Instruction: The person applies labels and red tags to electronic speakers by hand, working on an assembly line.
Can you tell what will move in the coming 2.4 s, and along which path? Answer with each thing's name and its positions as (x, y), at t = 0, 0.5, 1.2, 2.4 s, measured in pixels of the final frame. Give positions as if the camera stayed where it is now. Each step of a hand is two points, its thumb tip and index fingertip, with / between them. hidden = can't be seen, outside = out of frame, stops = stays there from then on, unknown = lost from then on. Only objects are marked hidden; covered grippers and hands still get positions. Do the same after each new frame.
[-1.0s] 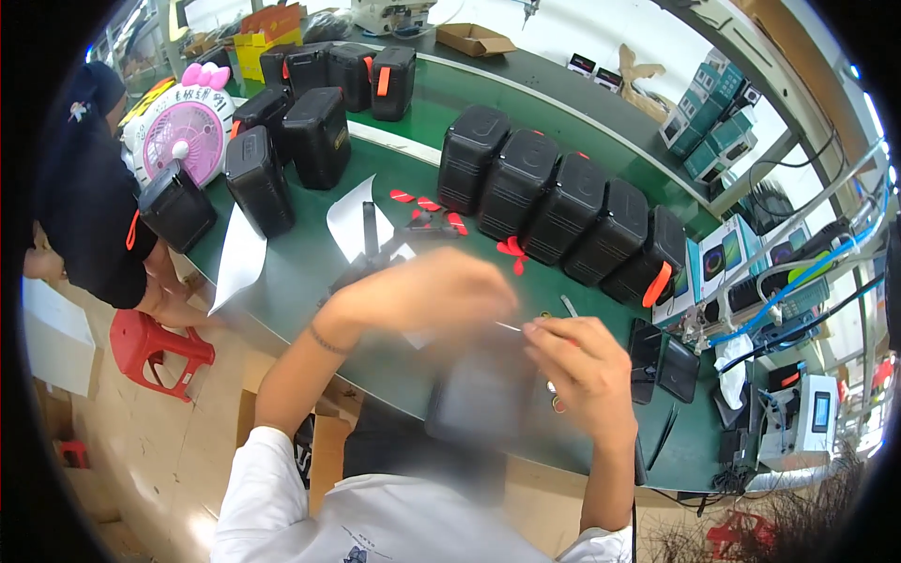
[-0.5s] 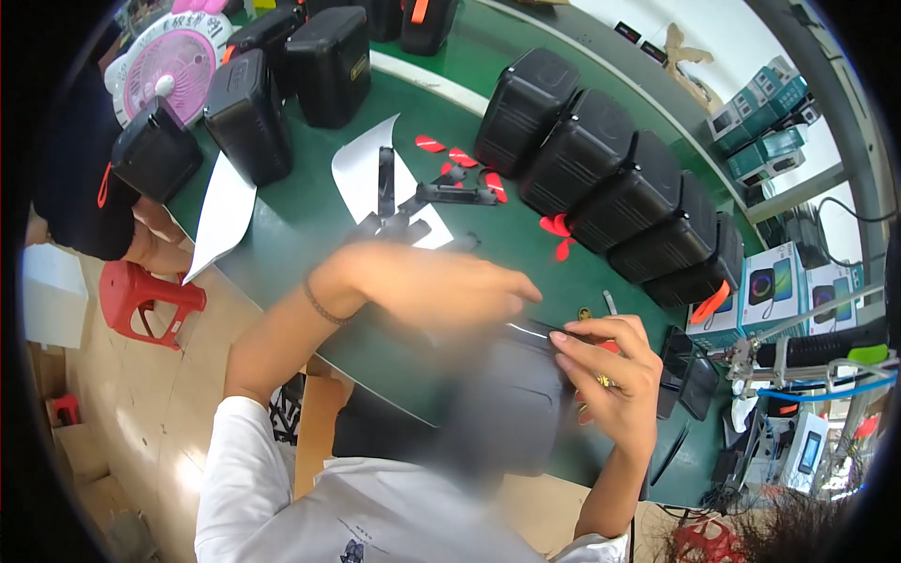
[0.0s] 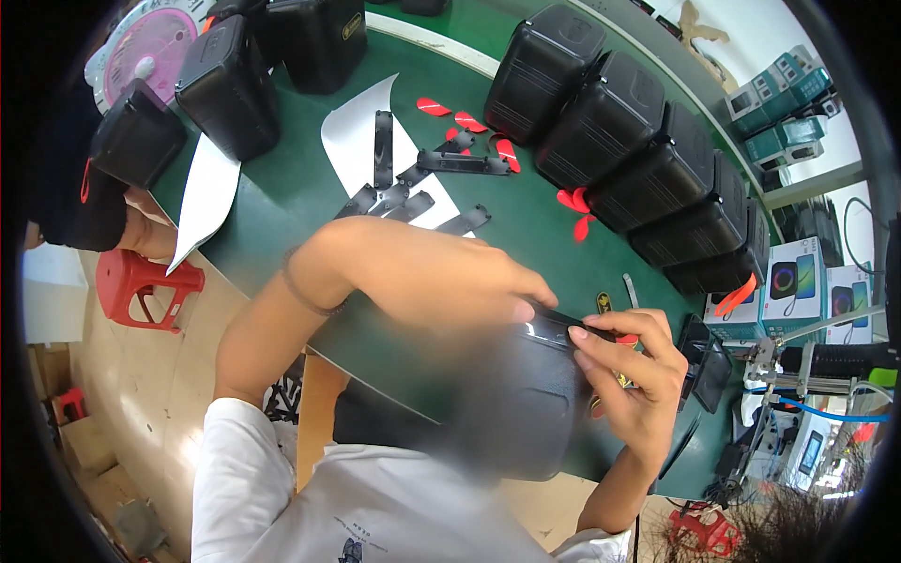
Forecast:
right hand: (580, 362)/(576, 333) (577, 363)/(577, 336) (594, 385)/(580, 347) (668, 383)/(696, 374)

